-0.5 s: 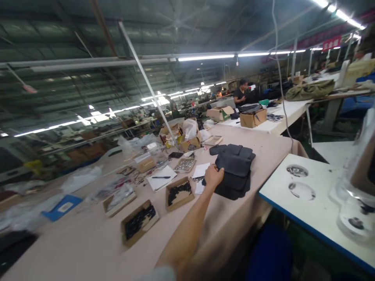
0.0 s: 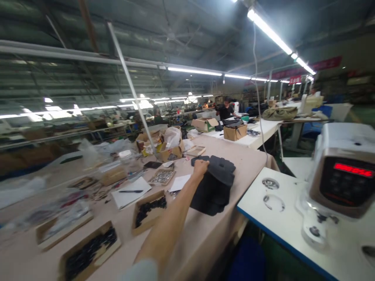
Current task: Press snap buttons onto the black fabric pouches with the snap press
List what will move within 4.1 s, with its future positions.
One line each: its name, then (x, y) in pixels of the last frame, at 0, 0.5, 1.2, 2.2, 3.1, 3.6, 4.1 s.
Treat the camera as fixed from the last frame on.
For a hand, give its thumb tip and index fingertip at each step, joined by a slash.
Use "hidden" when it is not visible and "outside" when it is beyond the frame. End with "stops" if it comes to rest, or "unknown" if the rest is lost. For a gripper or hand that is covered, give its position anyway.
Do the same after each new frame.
black fabric pouch: (238, 217) outside outside outside outside (322, 275) (312, 252)

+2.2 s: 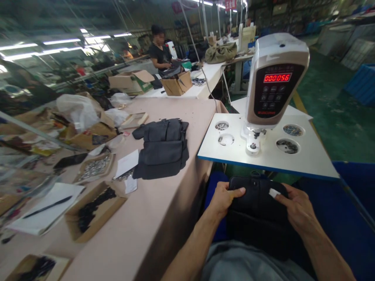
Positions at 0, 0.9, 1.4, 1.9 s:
black fabric pouch: (257, 207) (255, 197) (254, 179) (248, 168)
left hand: (247, 191)/(245, 192) (254, 192)/(249, 192) (252, 161)/(247, 159) (249, 144)/(243, 144)
right hand: (272, 194)/(270, 187) (264, 193)/(261, 194) (260, 162)/(256, 160) (256, 143)/(260, 144)

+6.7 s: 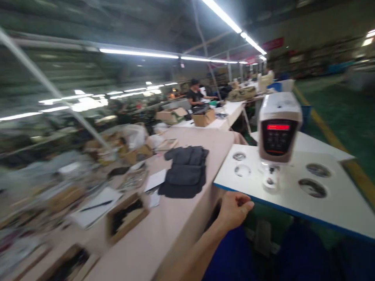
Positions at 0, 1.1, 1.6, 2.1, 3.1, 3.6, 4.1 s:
black fabric pouch: (184, 178) (179, 182) (181, 179) (255, 225) (258, 203) (257, 197) (258, 198)
left hand: (250, 205)/(249, 204) (176, 163)/(173, 163) (181, 169)/(178, 172) unknown

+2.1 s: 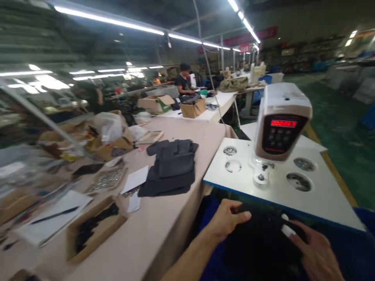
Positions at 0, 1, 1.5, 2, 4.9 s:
black fabric pouch: (261, 242) (262, 212) (260, 202) (260, 203) hidden
right hand: (285, 231)/(282, 226) (272, 186)/(269, 186) (271, 176)/(278, 177) (272, 177)/(276, 178) unknown

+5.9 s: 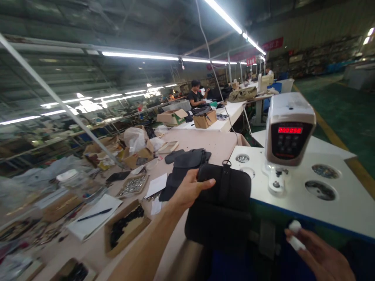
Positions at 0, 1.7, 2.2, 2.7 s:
black fabric pouch: (220, 205) (278, 204) stops
left hand: (216, 182)/(213, 176) (277, 178)/(268, 177) (276, 177)/(269, 175) (272, 177)/(267, 176)

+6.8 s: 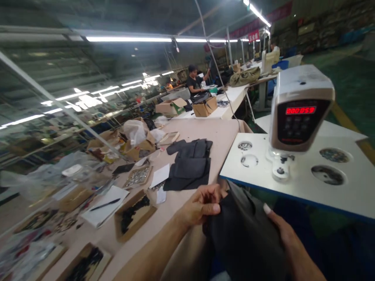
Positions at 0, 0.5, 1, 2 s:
black fabric pouch: (246, 234) (275, 222) (286, 219) (277, 190)
left hand: (217, 208)/(213, 206) (263, 205)/(261, 201) (288, 210)/(281, 204) (278, 166)/(270, 164)
right hand: (269, 210)/(259, 216) (295, 222)/(291, 212) (298, 211)/(293, 207) (285, 166)/(292, 169)

